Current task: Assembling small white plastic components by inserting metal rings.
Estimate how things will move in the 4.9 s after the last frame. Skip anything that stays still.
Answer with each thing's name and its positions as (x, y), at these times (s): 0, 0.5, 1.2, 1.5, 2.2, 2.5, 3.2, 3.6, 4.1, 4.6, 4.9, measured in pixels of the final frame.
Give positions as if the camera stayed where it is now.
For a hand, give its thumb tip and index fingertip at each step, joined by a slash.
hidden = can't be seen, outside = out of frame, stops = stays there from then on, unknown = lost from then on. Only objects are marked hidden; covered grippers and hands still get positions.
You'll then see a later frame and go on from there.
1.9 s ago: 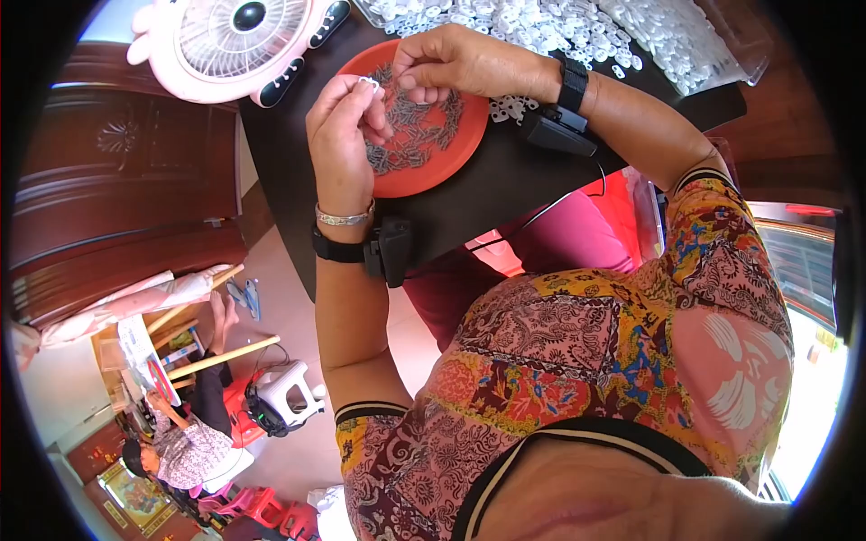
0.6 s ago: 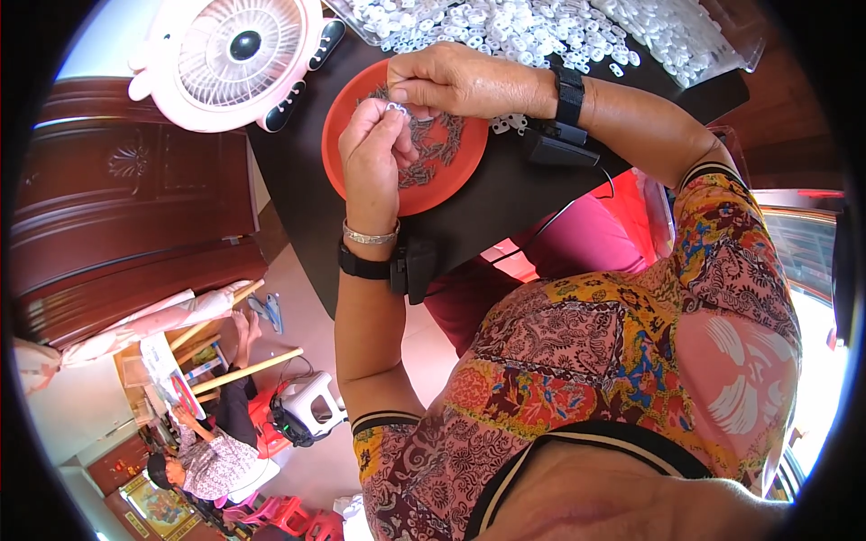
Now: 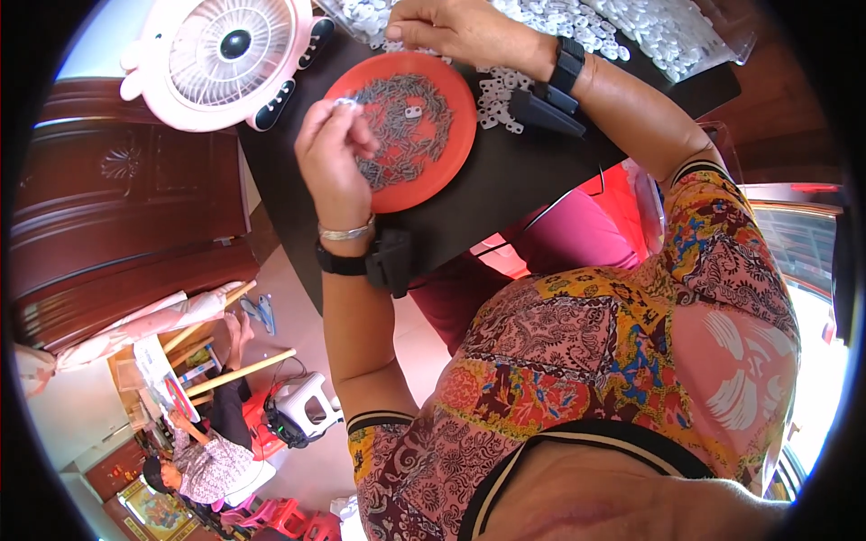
white plastic two-hole piece: (346, 103) (341, 104) (349, 102) (369, 103) (367, 103) (359, 103) (362, 105) (377, 106) (377, 106) (369, 107) (365, 106)
white plastic rounded cap: hidden hidden hidden (393, 52) (374, 91) (378, 89) (374, 99) (388, 95) (385, 97) (381, 97) (378, 100)
left hand: (343, 106)/(361, 109) (339, 106)/(354, 114) (345, 107)/(360, 113) (362, 106)/(381, 110) (357, 106)/(379, 108) (350, 108)/(372, 107) (353, 109)/(376, 112) (367, 108)/(388, 114) (368, 110)/(391, 115) (361, 112)/(383, 116) (357, 113)/(378, 117)
right hand: (391, 34)/(399, 34) (436, 43)/(431, 33) (443, 40)/(433, 34) (400, 54)/(385, 53) (387, 95)/(365, 94) (385, 86)/(368, 85) (382, 101)/(378, 107) (383, 89)/(383, 97) (386, 90)/(386, 95) (387, 98)/(368, 93) (385, 98)/(371, 97)

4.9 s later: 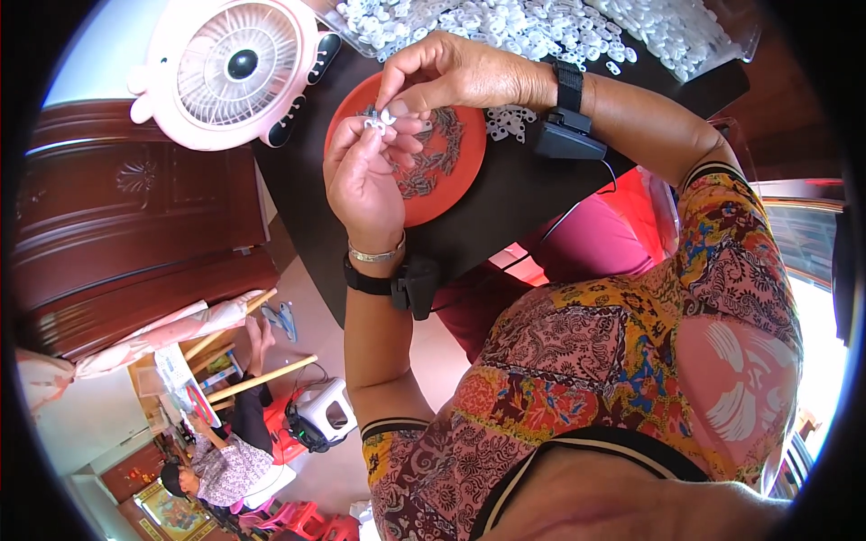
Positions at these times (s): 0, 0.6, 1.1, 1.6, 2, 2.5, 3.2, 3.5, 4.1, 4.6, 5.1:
white plastic two-hole piece: (375, 123) (380, 121) (384, 120) (383, 121) (383, 120) (379, 120) (391, 125) (390, 127) (392, 128) (381, 128) hidden
white plastic rounded cap: (387, 116) (383, 95) (382, 102) (383, 102) (380, 110) (393, 131) (394, 121) (394, 123) (396, 124) (384, 123) hidden
left hand: (367, 130)/(388, 133) (374, 124)/(391, 133) (379, 124)/(392, 131) (380, 125)/(393, 131) (382, 123)/(394, 134) (374, 123)/(398, 134) (372, 124)/(396, 125) (373, 126)/(392, 136) (372, 128)/(390, 155) (365, 132)/(386, 142) (359, 124)/(383, 132)
right hand: (394, 114)/(380, 114) (389, 87)/(382, 91) (385, 95)/(380, 97) (386, 98)/(377, 98) (390, 110)/(379, 110) (393, 120)/(381, 116) (401, 141)/(380, 120) (402, 145)/(376, 124) (400, 150)/(385, 128) (402, 151)/(384, 125) outside

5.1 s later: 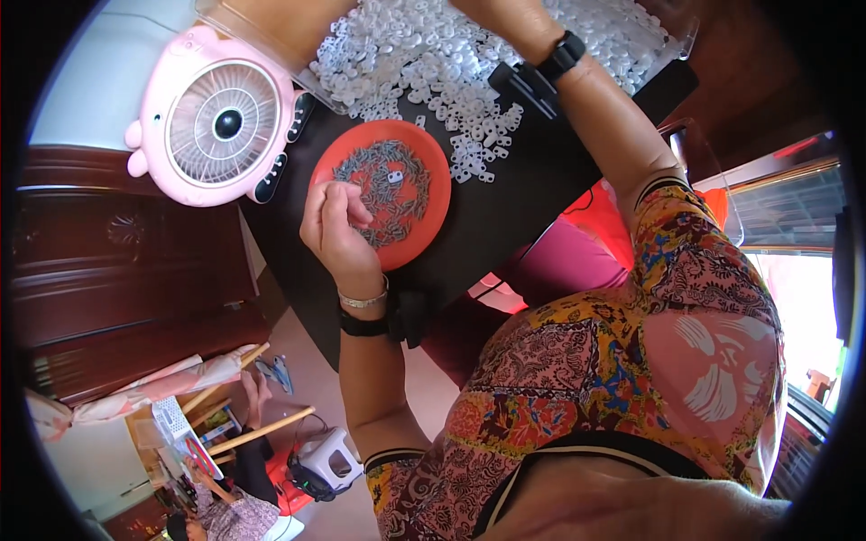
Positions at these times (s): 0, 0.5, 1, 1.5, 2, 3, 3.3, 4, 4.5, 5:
white plastic two-hole piece: (395, 176) (395, 176) (377, 176) (359, 177) (346, 185) (364, 179) (350, 178) (369, 178) (355, 181) (344, 177)
left hand: (333, 187)/(354, 192) (326, 187)/(348, 194) (335, 184)/(350, 191) (367, 179)/(375, 191) (345, 189)/(354, 195) (362, 183)/(373, 191) (349, 183)/(363, 188) (369, 184)/(372, 183) (347, 188)/(365, 186) (338, 185)/(355, 186)
right hand: outside (405, 103)/(394, 93) (391, 180)/(388, 173) (367, 176)/(374, 171) (397, 201)/(383, 194) (351, 171)/(382, 177) (355, 165)/(368, 175) (351, 163)/(385, 165) (356, 179)/(372, 183) (358, 164)/(368, 167)

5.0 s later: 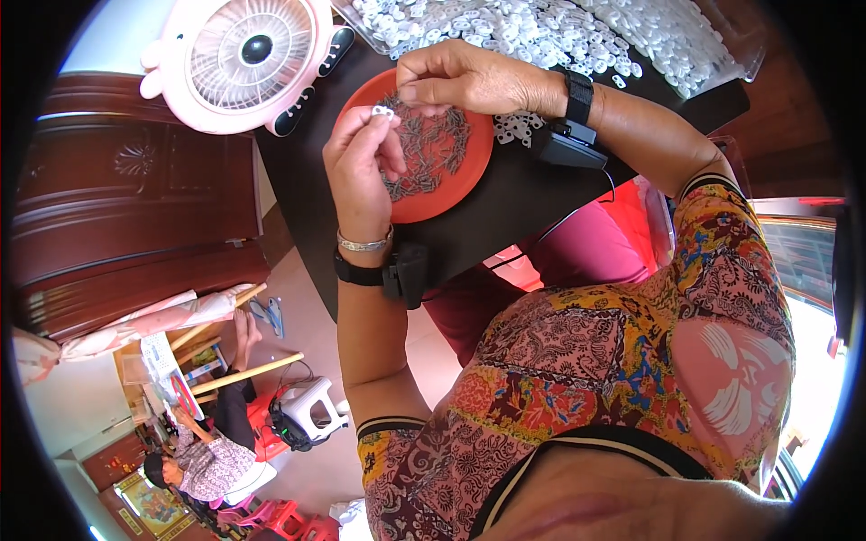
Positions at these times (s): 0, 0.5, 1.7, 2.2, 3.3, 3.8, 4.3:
white plastic two-hole piece: (383, 111) (390, 117) (397, 117) (404, 118) (350, 117) (358, 113) (387, 112)
left hand: (374, 117)/(392, 122) (390, 122)/(398, 140) (395, 121)/(405, 135) (402, 122)/(408, 143) (349, 119)/(362, 133) (359, 118)/(371, 129) (384, 118)/(401, 124)
right hand: (401, 99)/(411, 105) (408, 108)/(414, 107) (404, 102)/(410, 107) (410, 108)/(419, 109) (464, 29)/(466, 21) (456, 43)/(452, 33) (404, 112)/(393, 111)

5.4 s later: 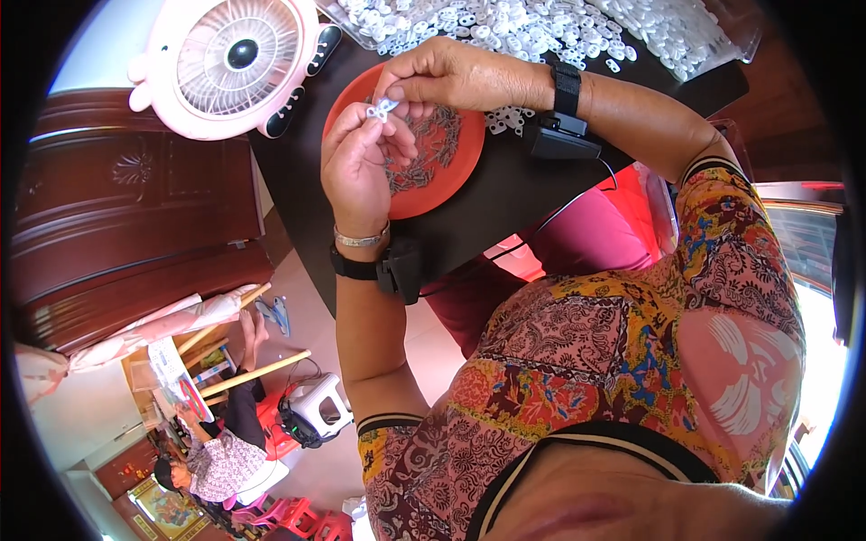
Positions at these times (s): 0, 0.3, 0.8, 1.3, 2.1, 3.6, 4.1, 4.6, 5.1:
white plastic two-hole piece: (376, 114) (395, 113) (404, 114) (378, 110) stops
white plastic rounded cap: (387, 104) (391, 102) (386, 93) (388, 78) (385, 94) (389, 105) stops
left hand: (371, 120)/(389, 128) (389, 120)/(406, 128) (396, 121)/(414, 128) (371, 117)/(389, 124) (378, 116)/(396, 125) (375, 112)/(398, 115) (376, 112)/(396, 115) (375, 114)/(393, 118) (375, 117)/(392, 131)
right hand: (390, 100)/(380, 109) (389, 94)/(378, 105) (390, 97)/(373, 97) (390, 70)/(372, 73) (387, 87)/(376, 91) (404, 118)/(373, 106) (399, 115)/(369, 98) (403, 123)/(378, 114) (398, 123)/(377, 113)

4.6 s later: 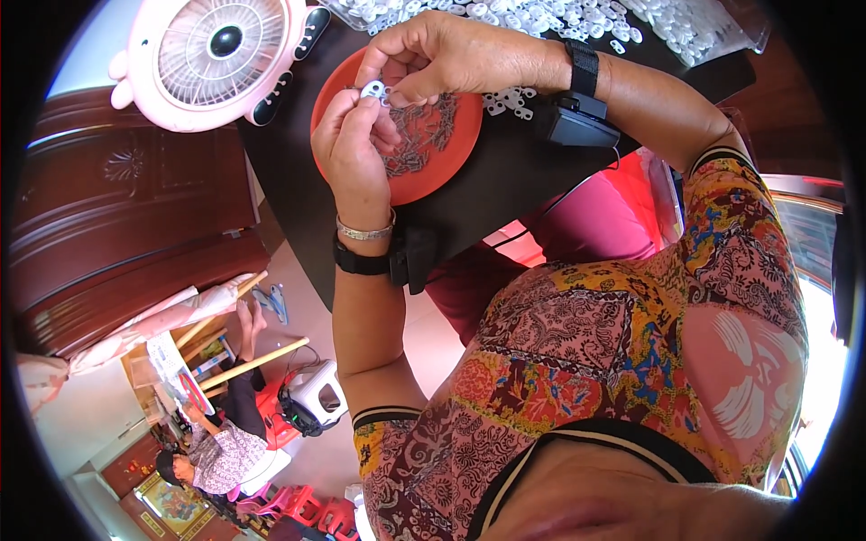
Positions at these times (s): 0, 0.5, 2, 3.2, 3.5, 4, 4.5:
left hand: (363, 97)/(383, 101) (362, 100)/(381, 113) (367, 102)/(389, 115) (353, 99)/(376, 118) (343, 99)/(364, 112) (338, 97)/(359, 114) (329, 97)/(349, 109)

